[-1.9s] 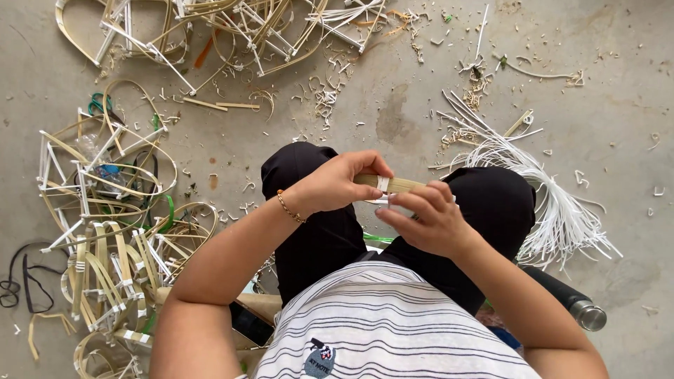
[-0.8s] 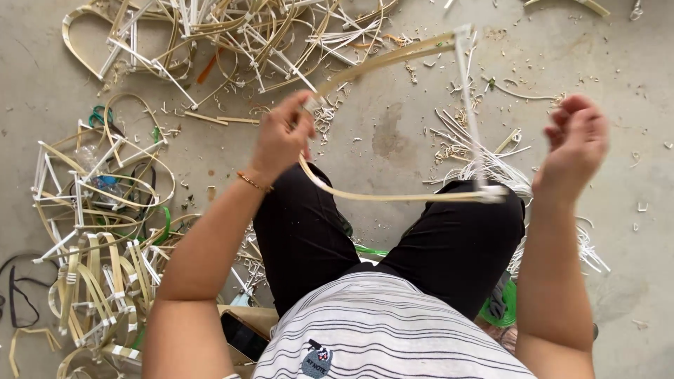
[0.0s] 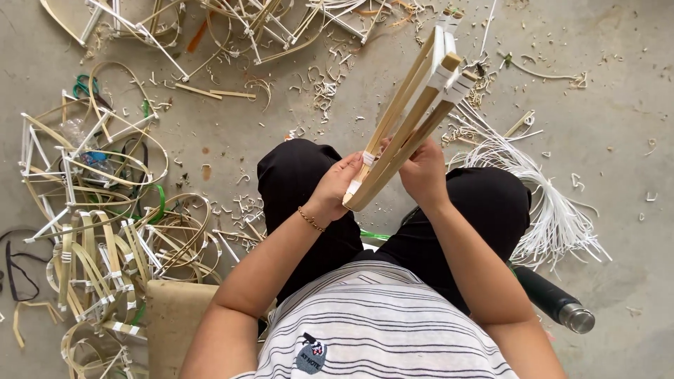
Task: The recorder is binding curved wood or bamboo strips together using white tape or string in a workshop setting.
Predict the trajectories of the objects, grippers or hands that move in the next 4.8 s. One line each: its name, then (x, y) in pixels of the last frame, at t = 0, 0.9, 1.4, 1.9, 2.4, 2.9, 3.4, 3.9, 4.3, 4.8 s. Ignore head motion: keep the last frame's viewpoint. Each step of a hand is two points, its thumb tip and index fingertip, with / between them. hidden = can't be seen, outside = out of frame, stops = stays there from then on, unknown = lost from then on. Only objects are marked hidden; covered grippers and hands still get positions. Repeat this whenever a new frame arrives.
U-shaped bamboo frame with white crossbar: (405, 121) (396, 122) (395, 117) (402, 121) (413, 117) (435, 122) (362, 100) (388, 94) (390, 158) (385, 174)
left hand: (359, 155)/(376, 157) (361, 153)/(376, 157) (359, 152)/(375, 152) (359, 152)/(373, 153) (361, 151)/(376, 148) (362, 152)/(376, 150) (365, 152)/(374, 150) (361, 148)/(365, 139) (364, 167)/(373, 162) (247, 295)/(244, 311)
right hand: (385, 145)/(390, 142) (379, 155)/(384, 151) (383, 153)/(384, 155) (380, 168)/(379, 156) (367, 175)/(371, 168) (369, 182)/(378, 174) (367, 201)/(362, 186) (391, 189)/(387, 195) (376, 217)/(378, 218) (403, 186)/(401, 194)

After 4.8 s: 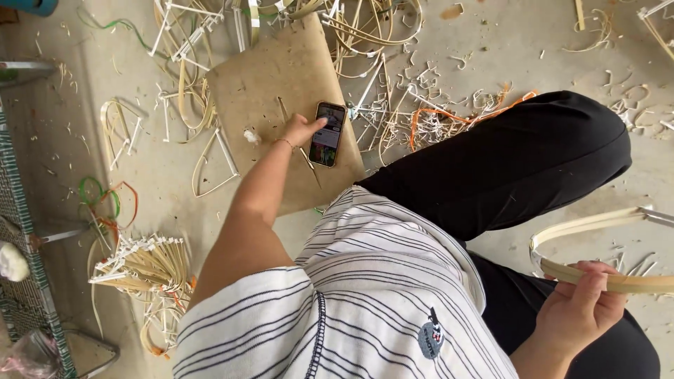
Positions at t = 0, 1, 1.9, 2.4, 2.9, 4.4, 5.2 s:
U-shaped bamboo frame with white crossbar: (600, 253) (604, 256) (670, 255) outside outside outside outside
teal-handled scissors: hidden hidden (556, 323) (499, 307) (495, 326) hidden hidden
left hand: (326, 122)/(304, 124) (323, 106)/(308, 121) (542, 288)/(554, 277) (582, 309)/(588, 296) (588, 307)/(592, 295) (624, 300)/(631, 282) outside
right hand: (598, 281)/(580, 279) (602, 279)/(586, 278) (487, 354)/(491, 353) (486, 302)/(497, 307) (494, 318)/(499, 327) (517, 343)/(536, 350) outside

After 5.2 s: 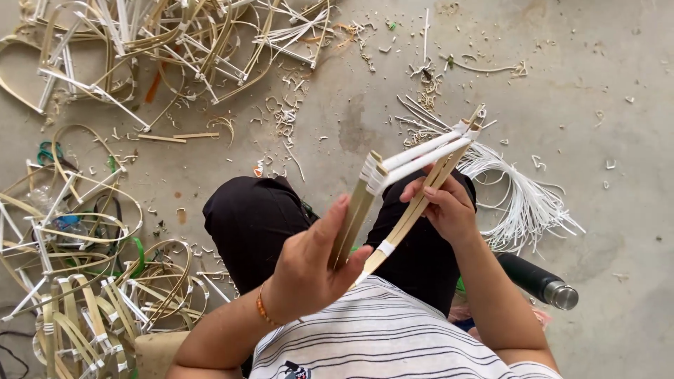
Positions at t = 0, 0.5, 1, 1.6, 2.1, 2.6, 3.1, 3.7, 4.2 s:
U-shaped bamboo frame with white crossbar: (400, 200) (378, 199) (367, 213) (251, 207) (262, 203) (312, 247) (336, 297) (360, 298) (383, 262)
red-handled pruning shears: (400, 271) (400, 271) (400, 271) (400, 271) (400, 271) (417, 280) (449, 232) (425, 228) (431, 198)
left hand: (369, 251)/(340, 196) (306, 205)/(282, 169) (290, 176)/(286, 175) (303, 165)/(315, 169) (307, 184)/(320, 190) (372, 192)/(381, 185) (391, 212)/(408, 196) (368, 205)/(380, 187) (377, 179)/(387, 164)
right hand: (431, 189)/(420, 166) (418, 203)/(411, 169) (404, 255)/(406, 208) (436, 263)/(444, 257) (394, 280)/(426, 259) (416, 288)/(413, 292) (454, 281)/(452, 238) (437, 268)/(426, 213) (439, 224)/(438, 193)

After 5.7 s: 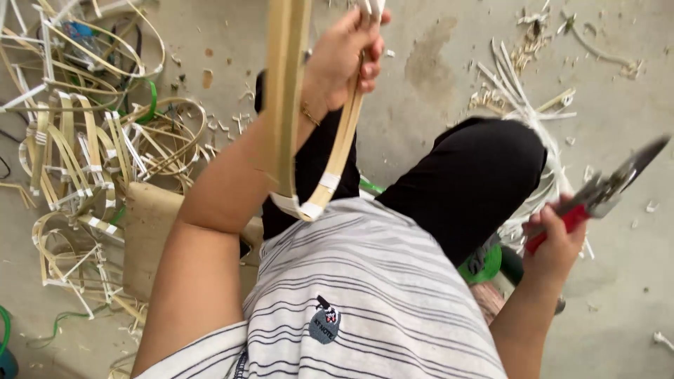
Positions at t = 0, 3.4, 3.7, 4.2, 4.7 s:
U-shaped bamboo frame with white crossbar: hidden (289, 34) outside (560, 104) (558, 130)
left hand: (374, 21)/(389, 22) (302, 83)/(306, 94) (339, 63)/(356, 97) (431, 112)/(445, 154) (467, 177)/(478, 171)
right hand: (547, 211)/(565, 195) (642, 199)/(646, 194) (554, 200)/(558, 188) (544, 198)/(541, 180) (541, 214)/(537, 187)

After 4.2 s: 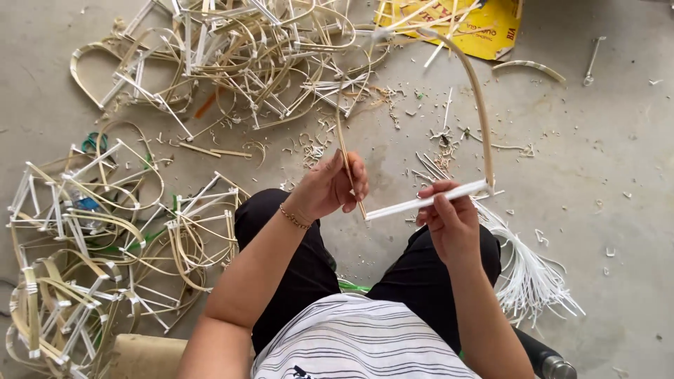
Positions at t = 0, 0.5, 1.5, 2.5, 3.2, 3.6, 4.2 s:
U-shaped bamboo frame with white crossbar: (414, 132) (427, 149) (397, 187) (434, 218) (483, 207) (475, 201) (367, 170)
left hand: (336, 149)/(354, 173) (373, 185)/(383, 183) (414, 180)/(431, 140) (402, 188)/(404, 160) (398, 215)/(411, 179) (392, 220)/(397, 195) (334, 180)/(337, 190)
right hand: (443, 198)/(437, 187) (450, 213)/(443, 196) (434, 212)/(429, 212) (450, 238)/(441, 231) (499, 241)/(494, 230) (506, 237)/(498, 231) (451, 252)/(450, 249)

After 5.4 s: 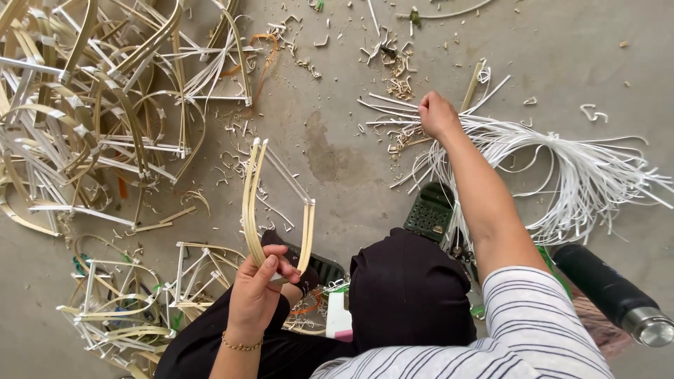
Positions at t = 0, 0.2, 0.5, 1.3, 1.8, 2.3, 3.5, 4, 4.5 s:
U-shaped bamboo frame with white crossbar: (276, 211) (270, 213) (284, 219) (411, 212) (355, 237) (275, 273) outside (279, 370) (150, 366)
teal-handled scissors: hidden hidden hidden hidden (484, 193) (474, 190) outside (480, 254) hidden
single white binding strip: hidden hidden hidden (440, 241) (398, 287) (302, 267) outside outside (363, 319)
left hand: (271, 258)/(283, 250) (271, 256)/(283, 250) (287, 263)/(299, 256) (378, 283)/(384, 279) outside (308, 283)/(311, 264) outside outside/(376, 375) outside/(200, 366)
right hand: (421, 105)/(426, 103) (422, 106)/(423, 103) (420, 113)/(425, 105) (480, 228)/(483, 212) (478, 203)/(479, 184) (483, 205)/(484, 188) outside/(463, 354) (474, 221)/(487, 193) (569, 283)/(557, 288)

